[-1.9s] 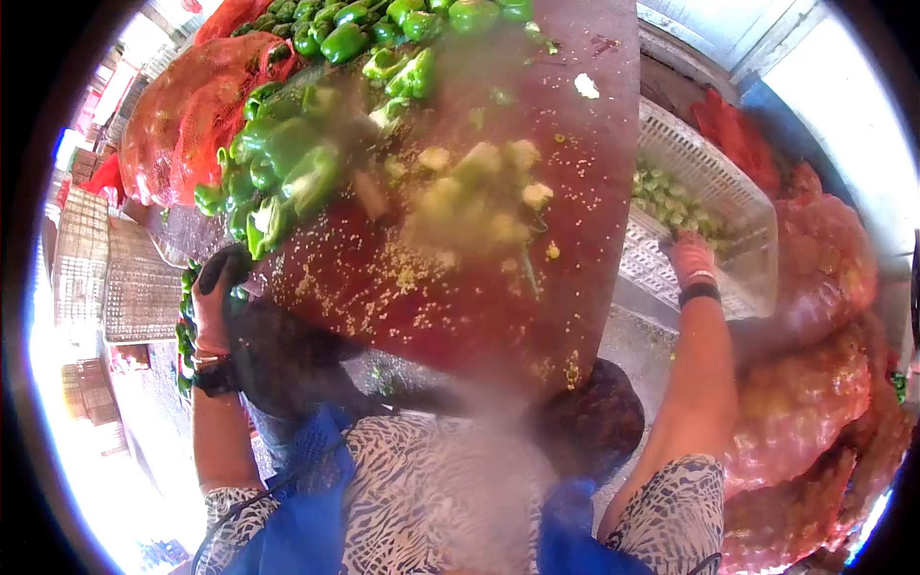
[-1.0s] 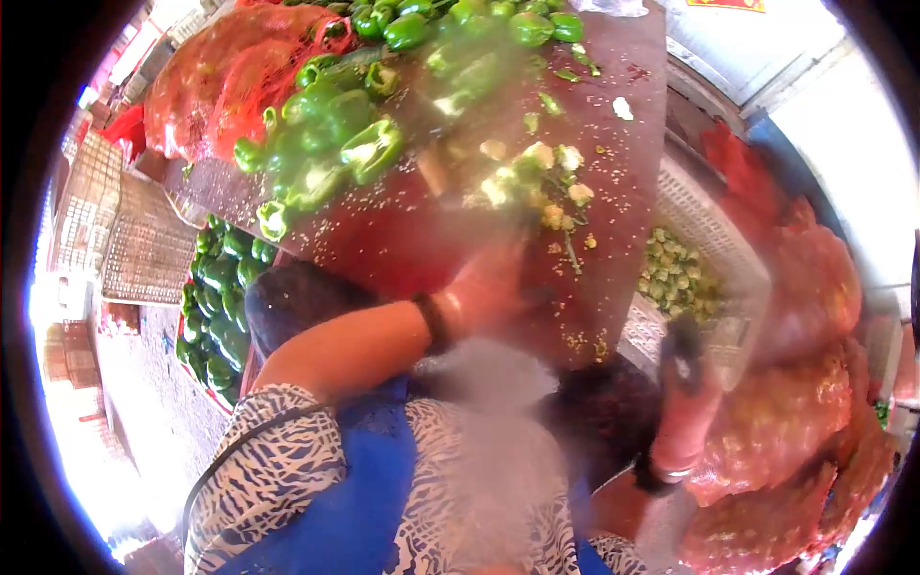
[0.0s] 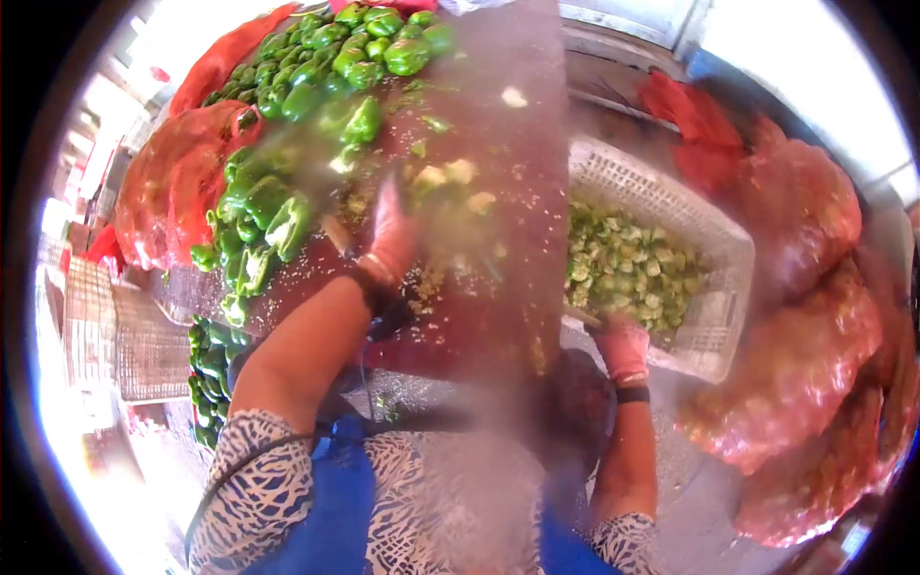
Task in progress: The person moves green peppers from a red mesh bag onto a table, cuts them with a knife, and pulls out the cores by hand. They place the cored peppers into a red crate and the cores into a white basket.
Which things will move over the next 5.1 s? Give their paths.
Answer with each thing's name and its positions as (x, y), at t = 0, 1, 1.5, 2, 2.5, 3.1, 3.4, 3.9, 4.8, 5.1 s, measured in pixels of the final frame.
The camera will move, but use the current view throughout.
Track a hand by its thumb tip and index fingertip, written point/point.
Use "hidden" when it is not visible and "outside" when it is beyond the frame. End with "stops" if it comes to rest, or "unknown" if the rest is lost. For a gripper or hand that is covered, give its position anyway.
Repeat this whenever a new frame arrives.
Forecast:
white plastic basket: (654, 262) (655, 251) (657, 255) (617, 253) (620, 261) stops
pile of pepper cores: (453, 201) (601, 202) hidden hidden hidden hidden hidden hidden hidden hidden
knife with wooden handle: (331, 218) (331, 218) (331, 218) (331, 218) (331, 218) (331, 218) (331, 218) (343, 186) hidden hidden
green pepper half: (234, 309) (234, 309) (234, 309) (234, 309) (234, 309) (234, 309) (234, 309) (234, 309) (209, 264) (236, 259)
left hand: (447, 190)/(418, 166) (604, 216)/(598, 172) (601, 200)/(588, 170) (298, 273)/(302, 253) (319, 301)/(316, 268) (243, 271)/(251, 257) (214, 266)/(229, 251) (273, 298)/(275, 280) (159, 310)/(156, 298) (185, 296)/(191, 277)
right hand: (591, 329)/(605, 322) (595, 332)/(607, 321) (600, 327)/(609, 319) (611, 270)/(615, 235) (344, 163)/(337, 152) (437, 278)/(449, 237) (450, 237)/(461, 195) (354, 232)/(358, 194) (202, 300)/(197, 279) (223, 317)/(205, 288)

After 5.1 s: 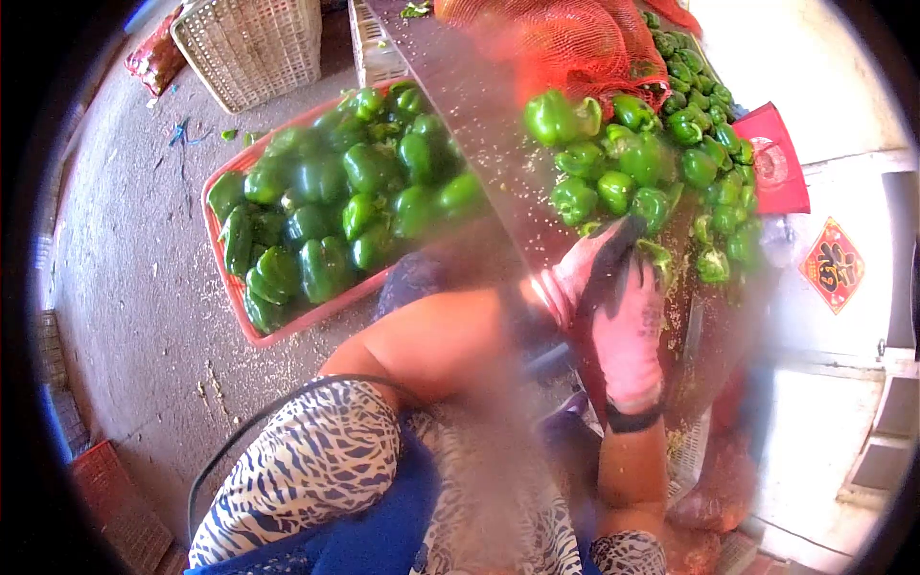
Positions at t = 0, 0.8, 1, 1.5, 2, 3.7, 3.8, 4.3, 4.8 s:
green pepper half: (647, 256) (651, 329) (659, 332) (354, 121) hidden hidden hidden hidden hidden
green pepper half: (603, 242) (603, 242) (603, 242) (600, 239) (612, 291) (361, 82) hidden hidden hidden
green pepper piece: (713, 266) (713, 266) (713, 266) (713, 266) (713, 266) (713, 266) (713, 266) (713, 266) (707, 225)
left hand: (630, 225)/(653, 230) (689, 331)/(693, 326) (692, 299)/(699, 330) (352, 141)/(348, 121) (408, 182)/(400, 136) (405, 62)/(388, 32) (404, 115)/(393, 84) (482, 141)/(483, 135) (470, 145)/(467, 135)
right hand: (612, 291)/(635, 247) (722, 368)/(725, 353) (707, 357)/(723, 350) (619, 252)/(613, 233) (615, 304)/(615, 297) (691, 382)/(701, 372) (686, 383)/(695, 373) (691, 377)/(689, 367) (705, 230)/(706, 230)

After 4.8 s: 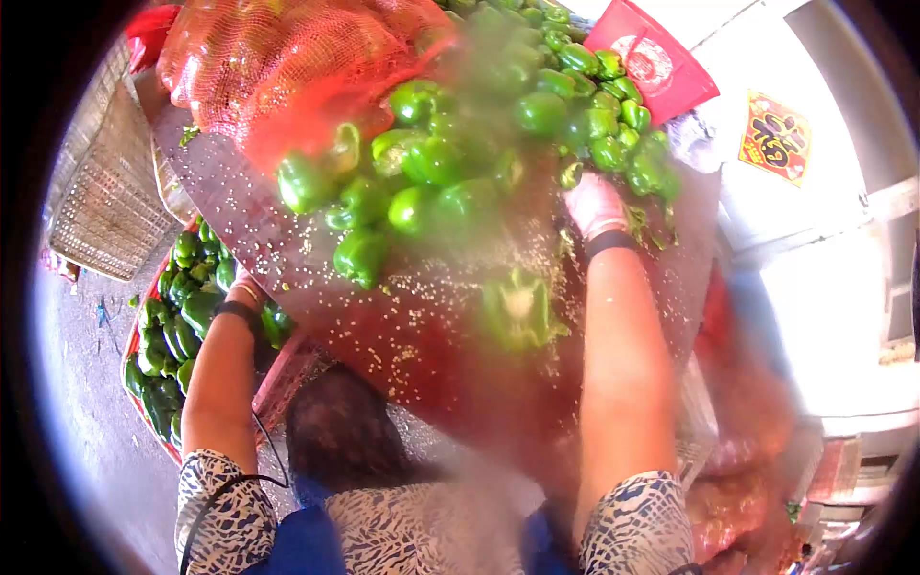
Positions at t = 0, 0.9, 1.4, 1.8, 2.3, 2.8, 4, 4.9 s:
green pepper piece: (578, 177) (225, 445) (148, 375) (163, 333) hidden hidden hidden hidden
green pepper piece: (562, 224) (562, 224) (562, 224) (562, 224) (597, 236) (574, 370) (555, 386) (541, 398)
left hand: (272, 241)/(271, 229) (236, 500)/(186, 426) (175, 384)/(161, 369) (182, 352)/(165, 330) (195, 354)/(186, 321) (549, 410)/(570, 363) (493, 352)/(522, 352) (547, 385)/(580, 375)
right hand: (575, 185)/(580, 182) (226, 453)/(229, 426) (383, 434)/(382, 405) (564, 349)/(566, 335) (587, 244)/(604, 233) (569, 380)/(591, 347) (547, 429)/(585, 373) (550, 432)/(575, 402)

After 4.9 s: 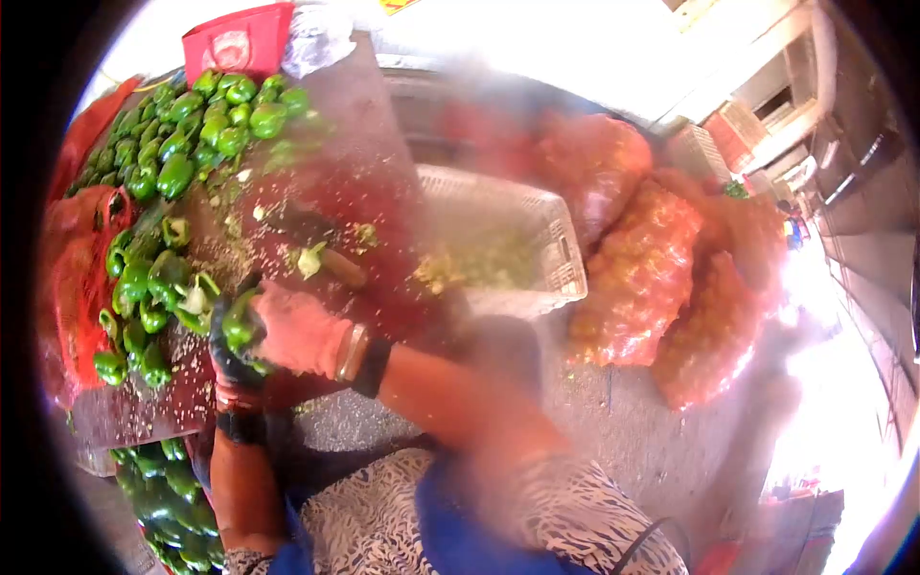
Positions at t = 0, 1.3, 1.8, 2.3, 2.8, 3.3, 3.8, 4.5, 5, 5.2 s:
green pepper half: (197, 302) (197, 302) (197, 302) (197, 302) (199, 300) (229, 292) (218, 339) (238, 351) (251, 360) (246, 334)
green pepper piece: (241, 325) (259, 292) (110, 435) (121, 486) hidden hidden hidden hidden hidden hidden
left hand: (228, 316)/(257, 286) (265, 296)/(249, 268) (100, 435)/(91, 403) (128, 477)/(110, 464) (197, 298)/(189, 293) (241, 323)/(212, 292) (248, 356)/(207, 299) (212, 322)/(223, 288) (271, 361)/(242, 308) (254, 332)/(247, 300)
right hand: (261, 339)/(263, 305) (364, 237)/(362, 216) (315, 265)/(323, 248) (285, 351)/(282, 319) (402, 223)/(413, 188) (240, 275)/(230, 284) (215, 350)/(207, 321) (233, 341)/(230, 324) (257, 352)/(244, 341) (237, 323)/(237, 317)

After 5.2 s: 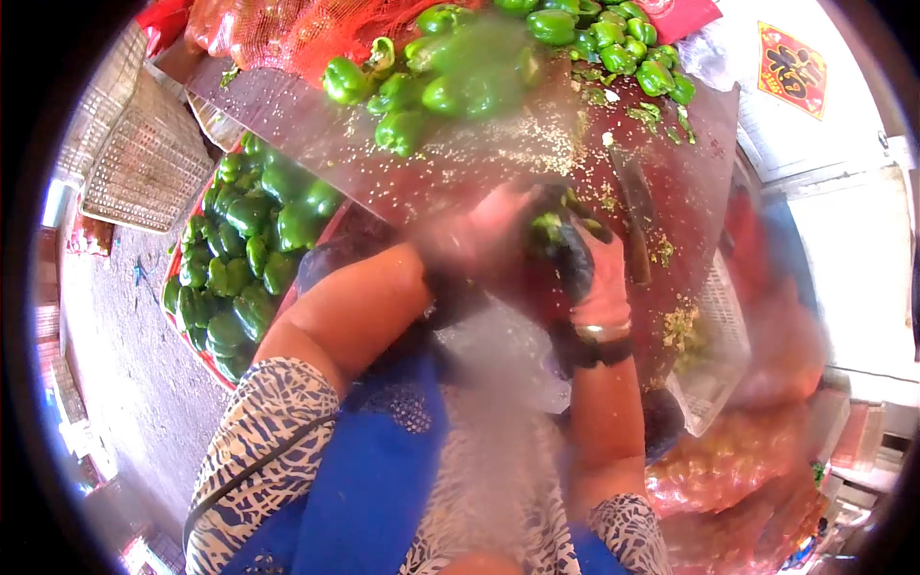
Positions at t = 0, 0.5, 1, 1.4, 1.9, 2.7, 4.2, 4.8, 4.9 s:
green pepper half: (553, 227) (556, 201) (575, 192) (220, 133) hidden hidden hidden hidden hidden
green bell pepper: (345, 81) (345, 81) (345, 81) (345, 81) (345, 81) (368, 58) (586, 208) (483, 219) (483, 219)
green pepper half: hidden hidden hidden hidden hidden hidden (644, 220) (602, 216) (494, 228)
left hand: (560, 233)/(575, 203) (579, 223)/(585, 203) (564, 184)/(566, 180) (219, 150)/(206, 112) (315, 104)/(295, 90) (388, 74)/(371, 51) (562, 212)/(590, 178) (559, 281)/(583, 242) (450, 274)/(473, 252)
right hand: (561, 212)/(554, 203) (561, 214)/(564, 195) (751, 318)/(762, 312) (665, 246)/(678, 228) (503, 246)/(528, 196) (505, 244)/(525, 195) (633, 218)/(628, 212) (586, 236)/(606, 204) (538, 244)/(558, 197)

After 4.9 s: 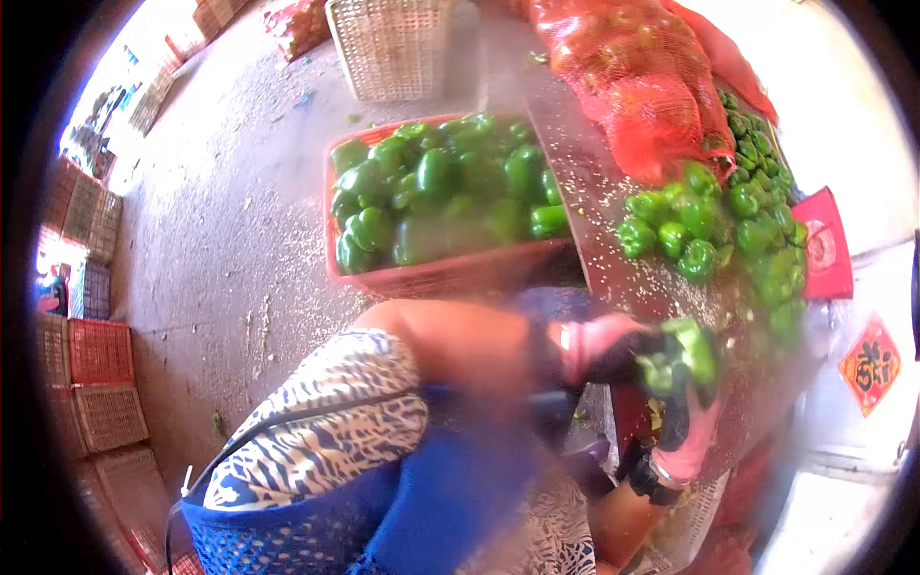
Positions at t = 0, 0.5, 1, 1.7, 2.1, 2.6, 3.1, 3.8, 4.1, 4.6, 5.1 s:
green bell pepper: (682, 348) (682, 348) (690, 365) (701, 438) (703, 428) (706, 441) (708, 424) (719, 396) (727, 397) (722, 400) (706, 392)
green pepper half: (681, 356) (542, 233) hidden hidden hidden hidden hidden hidden hidden hidden hidden
left hand: (657, 364)/(667, 361) (536, 223)/(545, 204) (706, 297)/(709, 285) (693, 436)/(703, 433) (690, 418)/(694, 411) (697, 434)/(716, 418) (715, 437)/(722, 424) (728, 389)/(732, 379) (722, 412)/(748, 377) (730, 392)/(747, 373) (729, 382)/(738, 372)
right hand: (689, 382)/(713, 364) (701, 389)/(710, 377) (691, 366)/(701, 358) (694, 448)/(727, 431) (705, 447)/(734, 450) (704, 446)/(711, 428) (684, 430)/(698, 415) (726, 437)/(722, 415) (716, 444)/(715, 421) (739, 513)/(746, 512) (701, 390)/(700, 378)

